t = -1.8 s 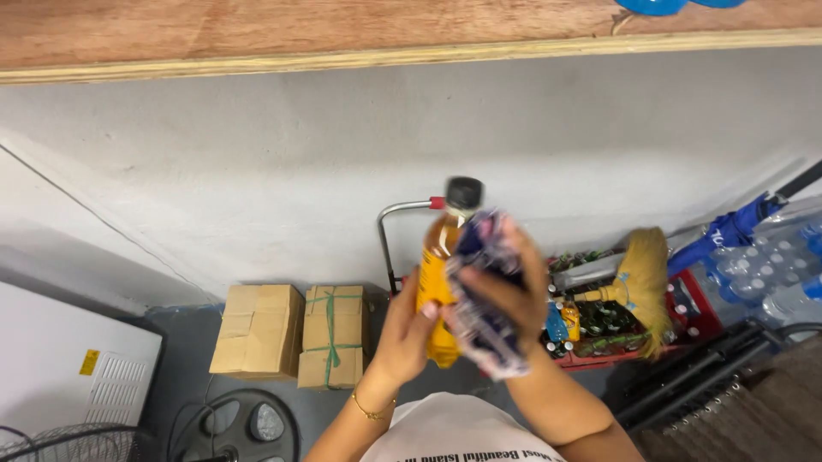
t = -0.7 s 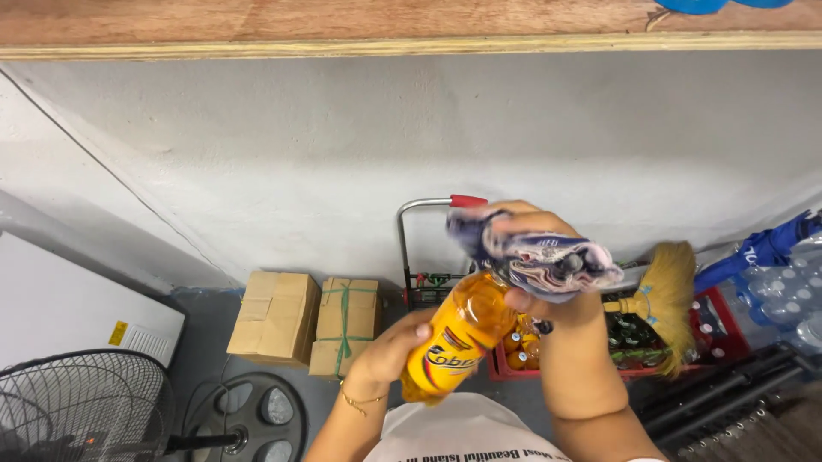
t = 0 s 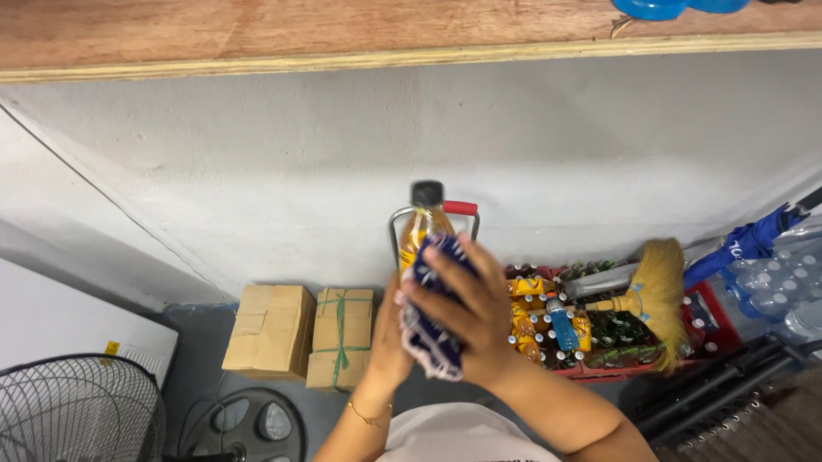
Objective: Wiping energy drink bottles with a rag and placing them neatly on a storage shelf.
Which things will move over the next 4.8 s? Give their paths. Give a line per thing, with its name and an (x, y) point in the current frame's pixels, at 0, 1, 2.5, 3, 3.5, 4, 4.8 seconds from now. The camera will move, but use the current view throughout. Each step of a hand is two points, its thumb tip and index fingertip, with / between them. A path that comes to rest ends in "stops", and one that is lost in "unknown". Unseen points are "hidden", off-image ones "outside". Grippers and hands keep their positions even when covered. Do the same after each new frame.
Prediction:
orange Cobra energy drink bottle: (425, 257) (411, 264) (459, 297) (449, 262) (440, 258) (471, 280) (475, 328)
navy and white patterned rag: (434, 308) (441, 335) (495, 229) (458, 342) (480, 317) (527, 248) (546, 241)
left hand: (400, 297)/(426, 275) (412, 308)/(404, 260) (452, 314)/(457, 282) (433, 293)/(435, 266) (428, 281)/(435, 242) (456, 302)/(466, 265) (447, 312)/(480, 305)
right hand: (397, 319)/(403, 286) (412, 334)/(430, 316) (462, 245)/(472, 211) (427, 338)/(436, 321) (441, 316)/(459, 286) (485, 260)/(500, 223) (520, 279)/(536, 201)

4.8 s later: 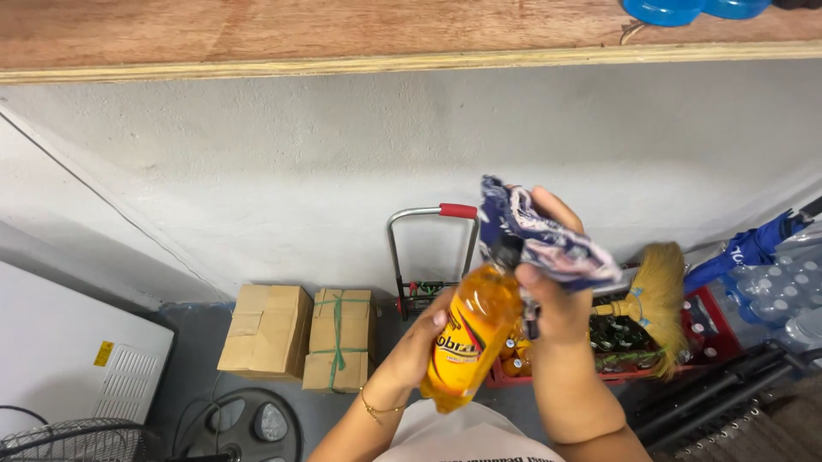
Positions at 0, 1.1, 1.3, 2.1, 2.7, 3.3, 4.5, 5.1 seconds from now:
orange Cobra energy drink bottle: (473, 329) (392, 273) (383, 275) (333, 275) (341, 314) (372, 293) (369, 263) (436, 354)
navy and white patterned rag: (546, 241) (414, 352) (405, 356) (341, 382) (410, 339) (440, 348) (411, 321) (483, 276)
left hand: (445, 312)/(478, 305) (363, 294)/(388, 268) (354, 293)/(375, 266) (303, 289)/(333, 268) (335, 350)/(330, 277) (363, 322)/(363, 264) (349, 286)/(360, 258) (406, 318)/(456, 343)
right hand: (520, 280)/(536, 200) (386, 373)/(378, 353) (381, 378)/(367, 362) (320, 394)/(303, 384) (375, 352)/(379, 296) (403, 356)/(420, 298) (376, 330)/(401, 263) (470, 321)/(443, 243)

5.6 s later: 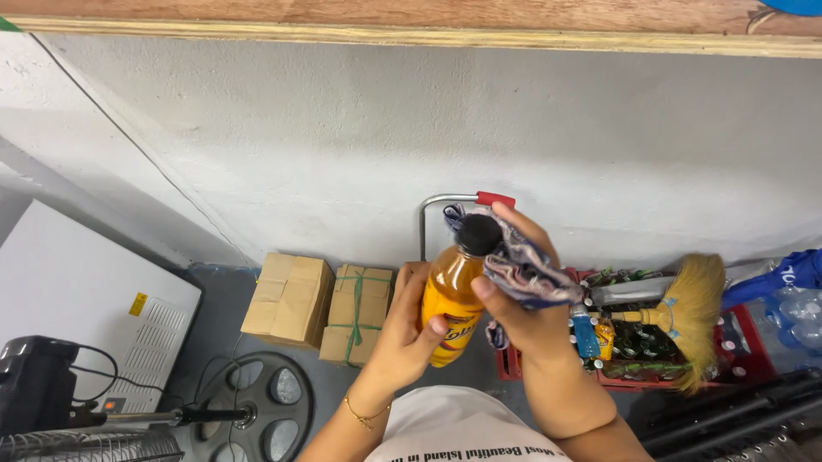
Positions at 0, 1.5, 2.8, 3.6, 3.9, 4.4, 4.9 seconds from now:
orange Cobra energy drink bottle: (455, 295) (460, 284) (461, 311) (422, 300) (444, 323) (413, 298) (429, 284)
navy and white patterned rag: (520, 267) (489, 340) (503, 311) (465, 347) (486, 326) (452, 338) (471, 301)
left hand: (448, 316)/(450, 267) (437, 261)/(451, 237) (445, 313)/(444, 268) (387, 291)/(411, 271) (428, 315)/(442, 268) (388, 306)/(392, 262) (434, 306)/(409, 246)
right hand: (471, 286)/(499, 211) (462, 336)/(458, 315) (462, 316)/(475, 286) (431, 350)/(431, 323) (449, 335)/(448, 298) (428, 333)/(424, 301) (427, 326)/(452, 249)

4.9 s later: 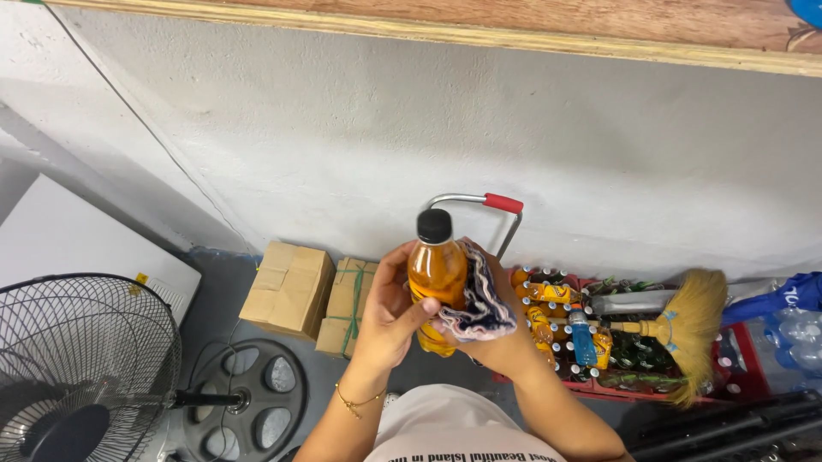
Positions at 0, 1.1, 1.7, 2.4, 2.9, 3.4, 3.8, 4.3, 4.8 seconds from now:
orange Cobra energy drink bottle: (437, 282) (464, 255) (540, 172) outside outside outside outside outside outside
navy and white patterned rag: (478, 302) (518, 286) (595, 217) (744, 42) outside outside outside outside outside
left hand: (441, 305)/(418, 242) (462, 284)/(437, 211) (515, 219)/(494, 106) (637, 34)/outside outside outside outside outside outside
right hand: (432, 324)/(462, 248) (456, 303)/(474, 244) (507, 230)/(540, 151) (605, 68)/outside outside outside outside outside outside

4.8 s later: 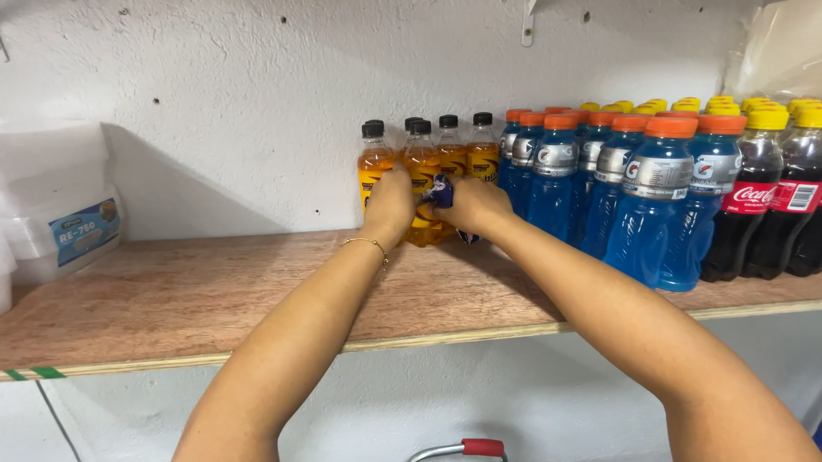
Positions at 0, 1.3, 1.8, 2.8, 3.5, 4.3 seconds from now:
navy and white patterned rag: (441, 195) (556, 265) outside outside outside outside
left hand: (415, 197)/(400, 182) (492, 246)/(479, 227) outside/(643, 443) outside outside outside
right hand: (433, 213)/(453, 193) (532, 283)/(554, 241) outside/(738, 451) outside outside outside

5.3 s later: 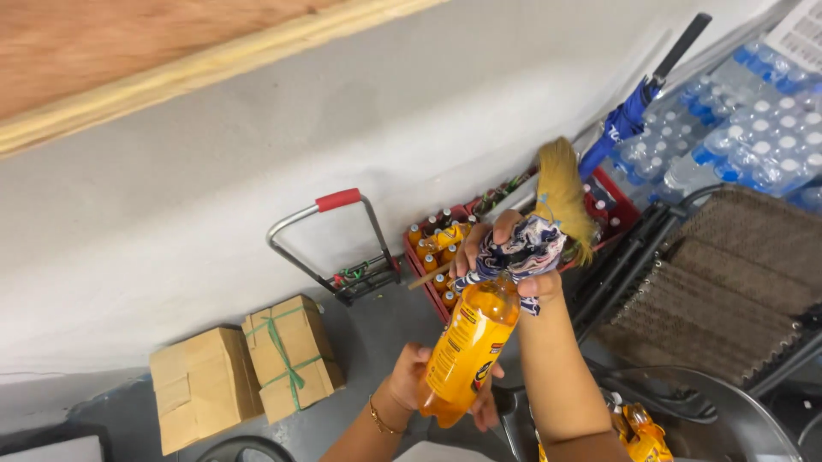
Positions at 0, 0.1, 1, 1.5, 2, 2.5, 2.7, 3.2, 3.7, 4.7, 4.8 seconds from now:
navy and white patterned rag: (520, 250) (505, 251) (374, 332) (330, 418) (328, 391) (393, 290) (405, 284) (396, 264) (388, 287) (311, 445) (316, 436)
orange Cobra energy drink bottle: (470, 344) (458, 345) (365, 306) (304, 298) (268, 312) (365, 342) (384, 351) (381, 328) (366, 317) (295, 303) (299, 306)
left hand: (425, 349)/(498, 370) (412, 348)/(490, 360) (344, 368)/(329, 306) (307, 407)/(264, 335) (290, 417)/(244, 329) (317, 392)/(353, 326) (319, 371)/(390, 353) (384, 381)/(366, 320) (348, 361)/(362, 314) (270, 352)/(278, 306) (281, 371)/(275, 310)
right hand: (492, 258)/(479, 205) (481, 264)/(468, 203) (335, 358)/(333, 316) (285, 437)/(279, 414) (279, 427)/(275, 331) (358, 354)/(343, 235) (397, 353)/(351, 247) (360, 311)/(357, 241) (343, 327)/(371, 224) outside/(263, 447) (292, 453)/(268, 436)

